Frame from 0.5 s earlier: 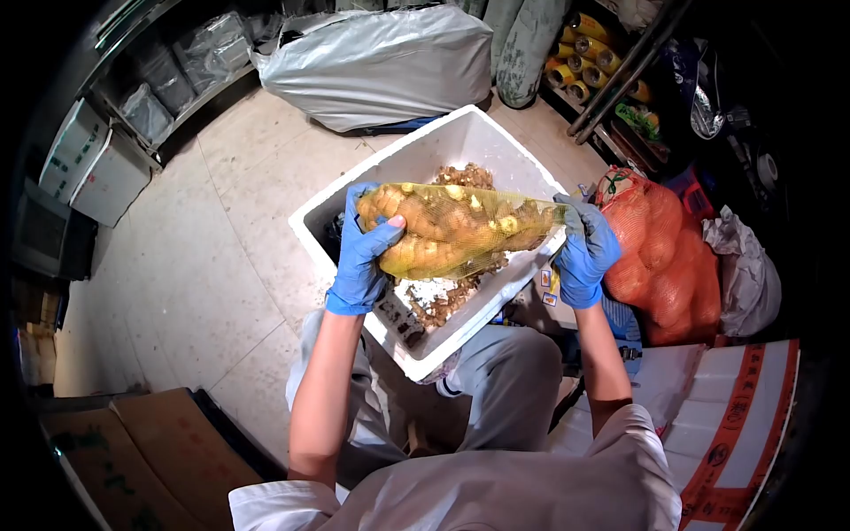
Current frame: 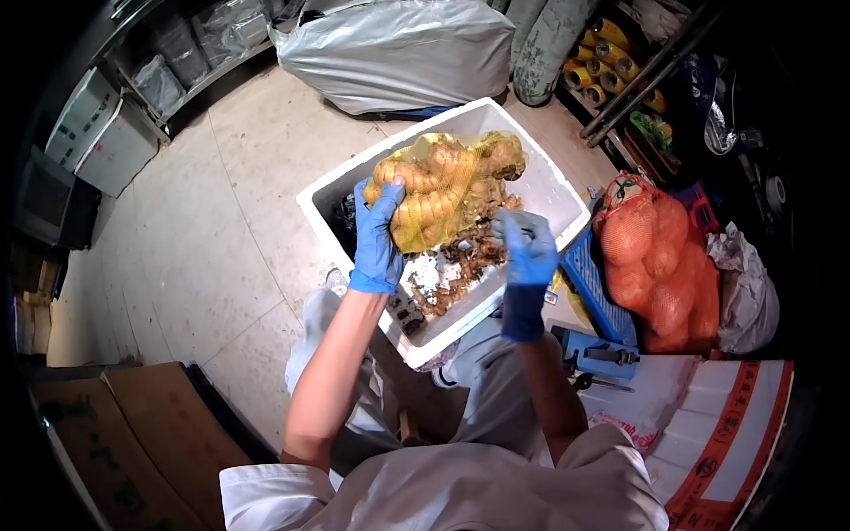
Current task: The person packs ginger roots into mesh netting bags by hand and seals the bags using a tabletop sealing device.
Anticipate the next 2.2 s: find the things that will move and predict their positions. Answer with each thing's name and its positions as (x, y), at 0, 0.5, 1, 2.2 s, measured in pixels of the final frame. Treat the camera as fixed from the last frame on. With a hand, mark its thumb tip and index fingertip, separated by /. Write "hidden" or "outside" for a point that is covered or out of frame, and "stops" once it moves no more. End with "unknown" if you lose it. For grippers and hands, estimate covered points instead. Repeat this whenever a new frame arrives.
yellow mesh bag of ginger roots: (438, 186) (412, 187) (407, 190) (445, 207)
left hand: (403, 185)/(394, 179) (374, 188)/(382, 179) (374, 188)/(379, 180) (364, 193)/(378, 170)
right hand: (506, 222)/(509, 212) (476, 203)/(466, 205) (434, 253)/(425, 237) (654, 188)/(653, 178)

